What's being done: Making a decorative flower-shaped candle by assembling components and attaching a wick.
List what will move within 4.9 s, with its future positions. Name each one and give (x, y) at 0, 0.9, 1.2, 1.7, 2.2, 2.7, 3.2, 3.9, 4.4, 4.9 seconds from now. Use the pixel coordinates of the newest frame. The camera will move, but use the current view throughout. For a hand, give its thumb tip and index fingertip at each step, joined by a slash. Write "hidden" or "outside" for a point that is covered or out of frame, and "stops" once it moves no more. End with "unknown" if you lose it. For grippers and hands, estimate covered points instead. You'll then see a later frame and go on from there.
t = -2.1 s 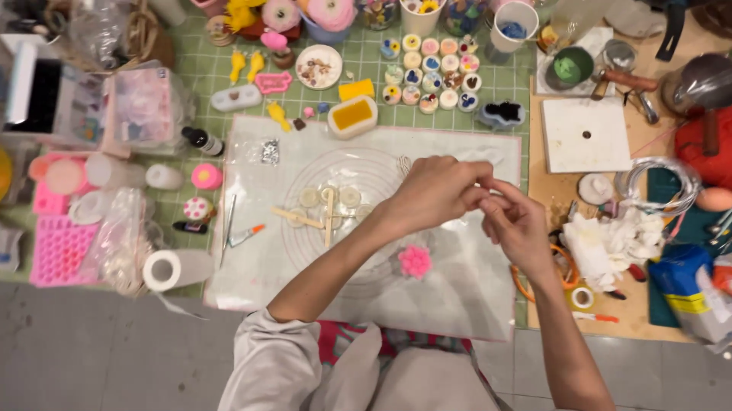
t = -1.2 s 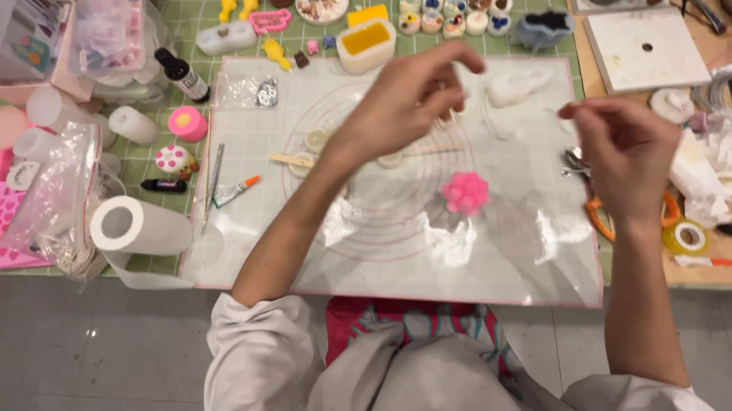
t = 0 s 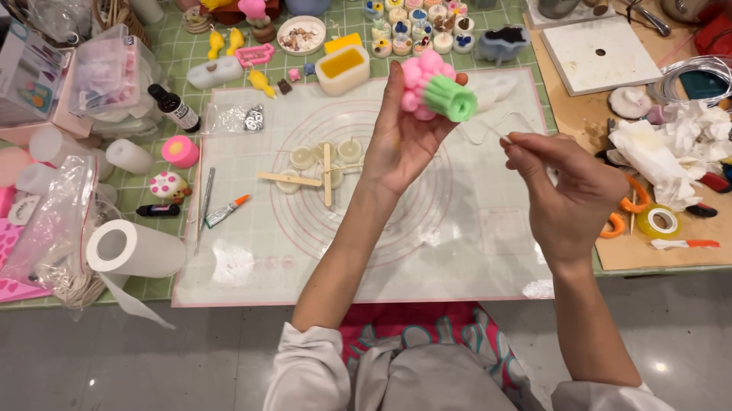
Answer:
pink flower candle with green stem: (436, 91) (429, 108) (429, 110) (437, 126) (444, 137) (449, 140) (429, 142) (417, 158) (432, 152) (419, 142)
white wick with metal tab: (499, 137) (472, 167) (475, 162) (473, 184) (461, 185) (450, 181) (437, 198) (391, 119) (402, 114) (398, 115)
left hand: (388, 69)/(438, 63) (427, 115)/(416, 70) (433, 124)/(421, 75) (448, 148)/(433, 88) (456, 163)/(443, 98) (456, 161)/(445, 104) (404, 103)/(425, 102) (370, 98)/(385, 105) (408, 113)/(419, 116) (399, 111)/(412, 114)
right hand: (513, 147)/(519, 138) (470, 148)/(473, 136) (476, 169)/(468, 164) (476, 178)/(469, 174) (471, 179)/(464, 175) (464, 187)/(462, 159) (456, 165)/(434, 179) (438, 182)/(421, 192) (458, 173)/(436, 188) (438, 173)/(433, 141)

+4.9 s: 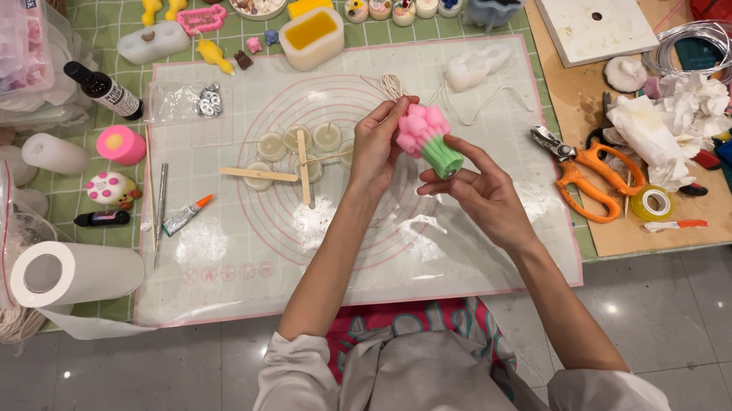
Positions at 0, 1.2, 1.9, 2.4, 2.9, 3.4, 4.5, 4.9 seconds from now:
pink flower candle with green stem: (428, 138) (430, 135) (449, 125) (454, 129) (471, 142) (504, 149) outside outside
white wick with metal tab: (400, 105) (394, 97) (379, 104) (390, 106) (403, 126) (429, 133) hidden hidden
left hand: (401, 101)/(415, 103) (394, 97)/(413, 95) (396, 99)/(402, 98) (407, 103)/(410, 105) (422, 117)/(421, 121) (462, 127)/(470, 101) outside outside
right hand: (455, 178)/(446, 139) (456, 185)/(450, 154) (487, 149)/(478, 124) (492, 155)/(482, 129) (509, 168)/(498, 139) (542, 178)/(530, 144) outside outside

